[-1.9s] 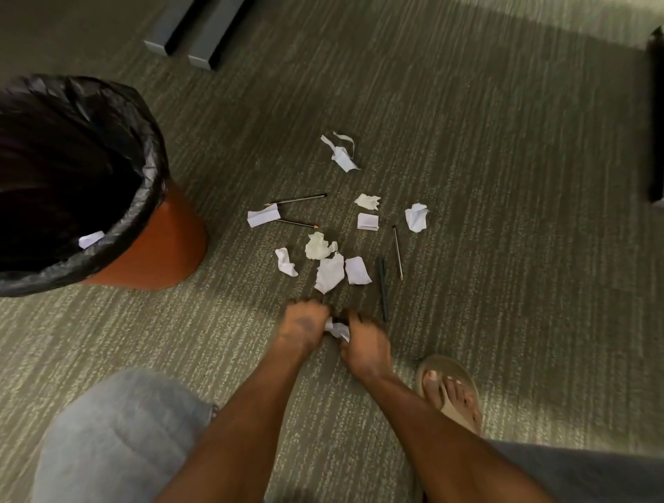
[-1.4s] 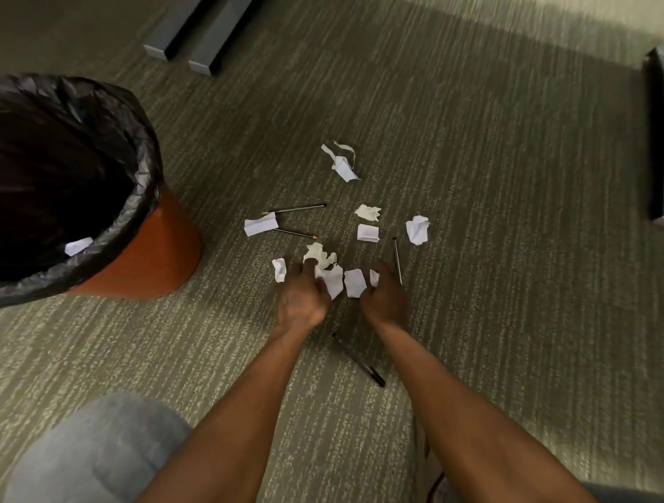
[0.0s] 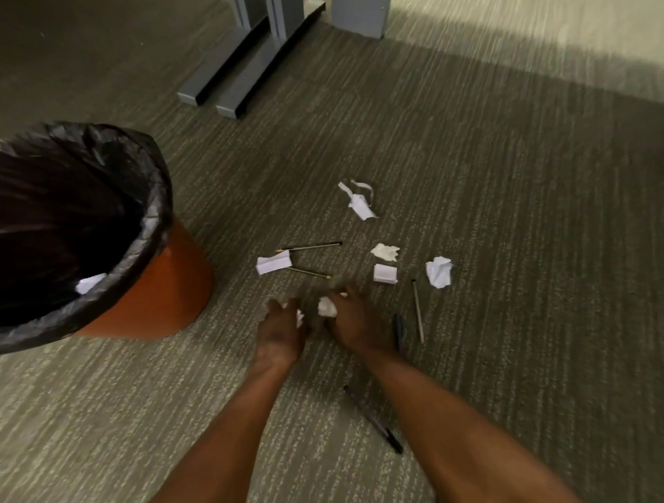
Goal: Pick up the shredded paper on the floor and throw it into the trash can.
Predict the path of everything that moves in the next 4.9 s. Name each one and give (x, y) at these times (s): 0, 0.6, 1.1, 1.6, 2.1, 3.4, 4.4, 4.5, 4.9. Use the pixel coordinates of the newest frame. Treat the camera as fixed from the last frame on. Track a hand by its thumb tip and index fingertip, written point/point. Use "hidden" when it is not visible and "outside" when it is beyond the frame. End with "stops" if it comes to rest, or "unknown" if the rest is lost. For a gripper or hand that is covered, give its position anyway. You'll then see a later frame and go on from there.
large crumpled white paper scrap: hidden (352, 294) (393, 284) (286, 239) hidden hidden hidden hidden hidden
square white paper scrap: hidden (436, 295) (485, 324) (322, 249) (12, 151) hidden hidden hidden hidden
crumpled cream paper scrap: (328, 306) (418, 288) (466, 313) (311, 211) outside hidden hidden hidden hidden
folded white paper square: (385, 274) (385, 274) (341, 248) (266, 204) outside hidden hidden hidden hidden
rectangular white paper strip: (274, 262) (274, 262) (274, 262) (274, 262) (274, 262) hidden (286, 272) (293, 266) (349, 236)
left hand: (308, 324)/(298, 300) (354, 297)/(346, 272) (387, 284)/(387, 273) (290, 210)/(277, 217) outside (312, 233)/(300, 191) (279, 276)/(279, 263) (291, 267)/(288, 263) (337, 248)/(345, 232)
right hand: (324, 317)/(324, 294) (413, 276)/(419, 285) (468, 299)/(468, 309) (307, 205)/(304, 199) outside (351, 224)/(358, 190) (427, 277)/(430, 267) (427, 278)/(431, 267) (391, 269)/(381, 240)

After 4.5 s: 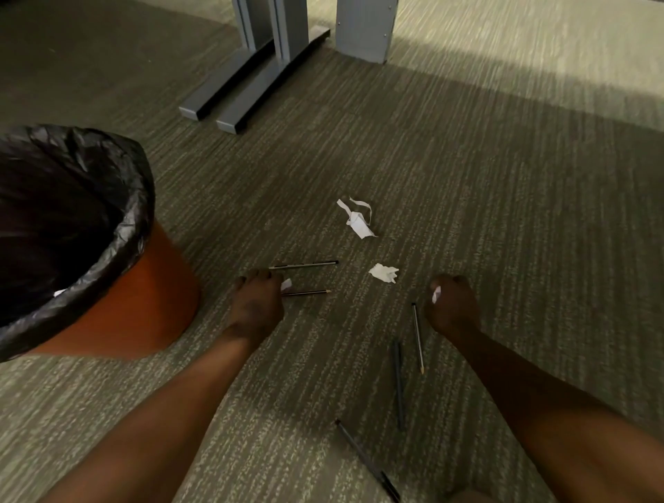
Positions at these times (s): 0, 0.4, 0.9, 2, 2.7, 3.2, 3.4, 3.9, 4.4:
rectangular white paper strip: (285, 284) (345, 254) hidden (291, 273) (162, 262) outside outside hidden hidden
crumpled white paper scrap: (436, 295) hidden hidden hidden hidden outside outside hidden hidden
small cream paper scrap: (384, 273) (384, 273) (380, 274) (310, 282) (140, 215) outside outside hidden hidden
torn white paper with thin tails: (358, 223) (358, 223) (365, 215) (305, 241) (150, 251) outside outside hidden hidden
left hand: (282, 286)/(280, 281) (332, 266)/(342, 250) (378, 236)/(361, 201) (275, 277)/(289, 248) (148, 213)/(118, 141) outside outside outside outside/(6, 210)
right hand: (427, 302)/(432, 290) (389, 291)/(380, 260) (388, 281)/(377, 269) (293, 235)/(281, 243) (115, 176)/(89, 194) outside outside outside/(67, 212) (27, 150)/(62, 184)

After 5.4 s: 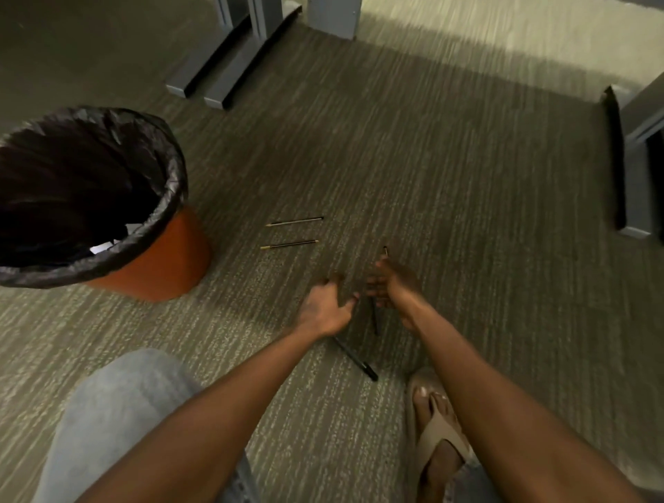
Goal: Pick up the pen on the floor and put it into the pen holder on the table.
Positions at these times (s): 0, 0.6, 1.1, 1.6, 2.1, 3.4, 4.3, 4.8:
black capped pen: (355, 358) (361, 362) (361, 360) (338, 296) (332, 281) hidden hidden hidden
dark gray pen: (373, 314) (373, 314) (373, 314) (373, 292) (337, 282) hidden hidden hidden
left hand: (357, 294)/(343, 276) (353, 346)/(357, 331) (348, 339)/(347, 340) (331, 312)/(330, 309) (332, 298)/(333, 293) outside unknown
right hand: (381, 259)/(371, 266) (388, 308)/(384, 305) (381, 310)/(382, 309) (366, 306)/(369, 301) (335, 298)/(337, 290) unknown

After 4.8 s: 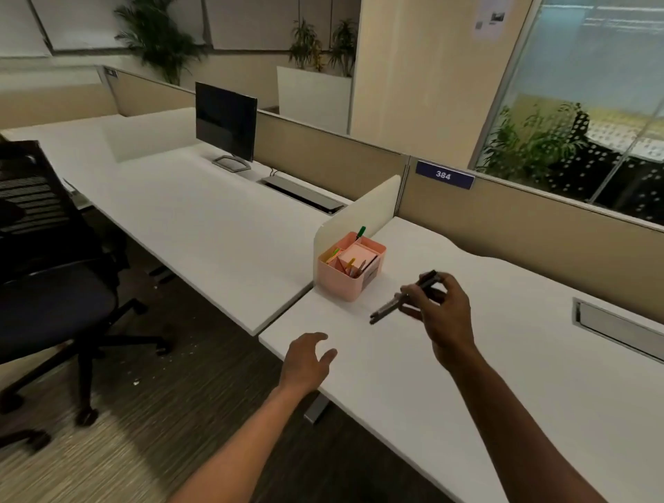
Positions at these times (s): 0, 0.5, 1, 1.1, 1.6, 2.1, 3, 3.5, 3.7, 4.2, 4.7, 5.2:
black capped pen: (403, 298) (358, 228) (345, 252) (345, 255) (347, 259) (347, 259) (347, 259) hidden hidden hidden hidden hidden
dark gray pen: (403, 301) (356, 232) (344, 257) (343, 260) hidden hidden hidden hidden hidden hidden hidden hidden
left hand: (335, 350)/(327, 337) (341, 352)/(328, 331) (337, 352)/(330, 331) (337, 351)/(329, 330) (338, 354)/(329, 332) (335, 360)/(328, 336) outside outside outside outside outside outside
right hand: (407, 288)/(418, 281) (353, 222)/(357, 215) (341, 255)/(338, 247) (342, 257)/(339, 251) (349, 237)/(350, 235) (388, 295)/(388, 293) outside outside outside outside outside outside

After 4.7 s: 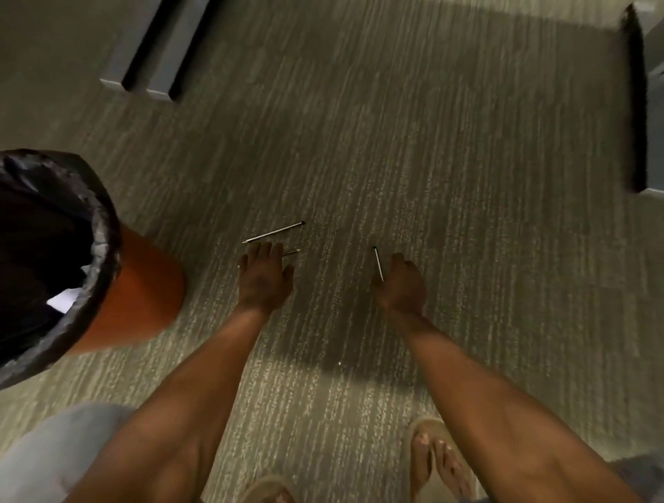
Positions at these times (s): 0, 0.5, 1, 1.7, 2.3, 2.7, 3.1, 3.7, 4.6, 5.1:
striped pencil: (379, 264) (325, 263) (260, 271) (254, 237) (250, 227) (280, 227) (289, 234) hidden hidden hidden
striped pencil: (288, 253) (288, 253) (259, 261) (256, 235) (251, 239) (286, 224) (289, 231) hidden hidden hidden
striped pencil: (274, 232) (274, 232) (274, 232) (255, 232) (255, 239) (287, 246) (294, 242) hidden hidden hidden
left hand: (291, 269)/(278, 250) (268, 272)/(258, 255) (260, 286)/(231, 268) (261, 285)/(230, 268) (261, 284)/(231, 267) (262, 284)/(232, 268) (274, 199)/(250, 186) unknown
right hand: (376, 277)/(390, 266) (350, 280)/(342, 273) (286, 262)/(279, 258) (276, 229)/(273, 226) (272, 232)/(271, 231) (285, 245)/(272, 241) (292, 242)/(281, 242) unknown

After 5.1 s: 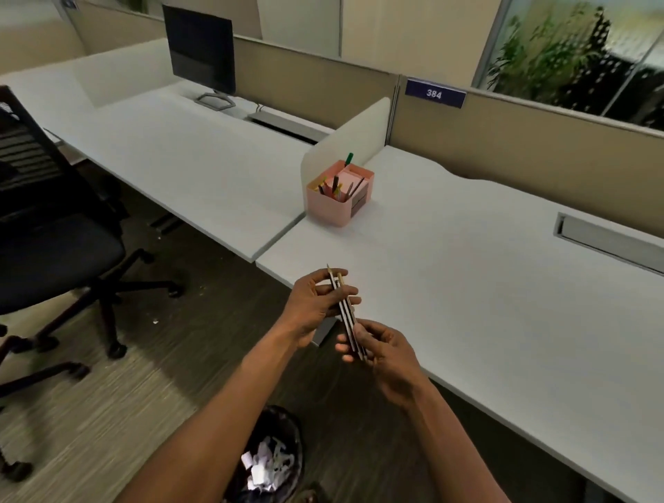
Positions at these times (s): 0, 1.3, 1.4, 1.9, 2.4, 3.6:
striped pencil: (348, 316) (347, 198) (352, 196) (353, 174) (343, 188) (353, 187)
striped pencil: (352, 316) (343, 186) (346, 184) (354, 172) (345, 187) (356, 185)
striped pencil: (343, 313) (341, 187) (344, 185) (352, 175) (342, 189) (351, 189)
left hand: (351, 288)/(347, 272) (355, 212)/(369, 199) (361, 211)/(370, 189) (340, 196)/(326, 190) (343, 191)/(327, 180) (356, 198)/(346, 185)
right hand: (357, 328)/(348, 320) (349, 193)/(340, 205) (350, 190)/(343, 199) (367, 164)/(369, 170) (346, 181)/(344, 178) (364, 168)/(359, 166)

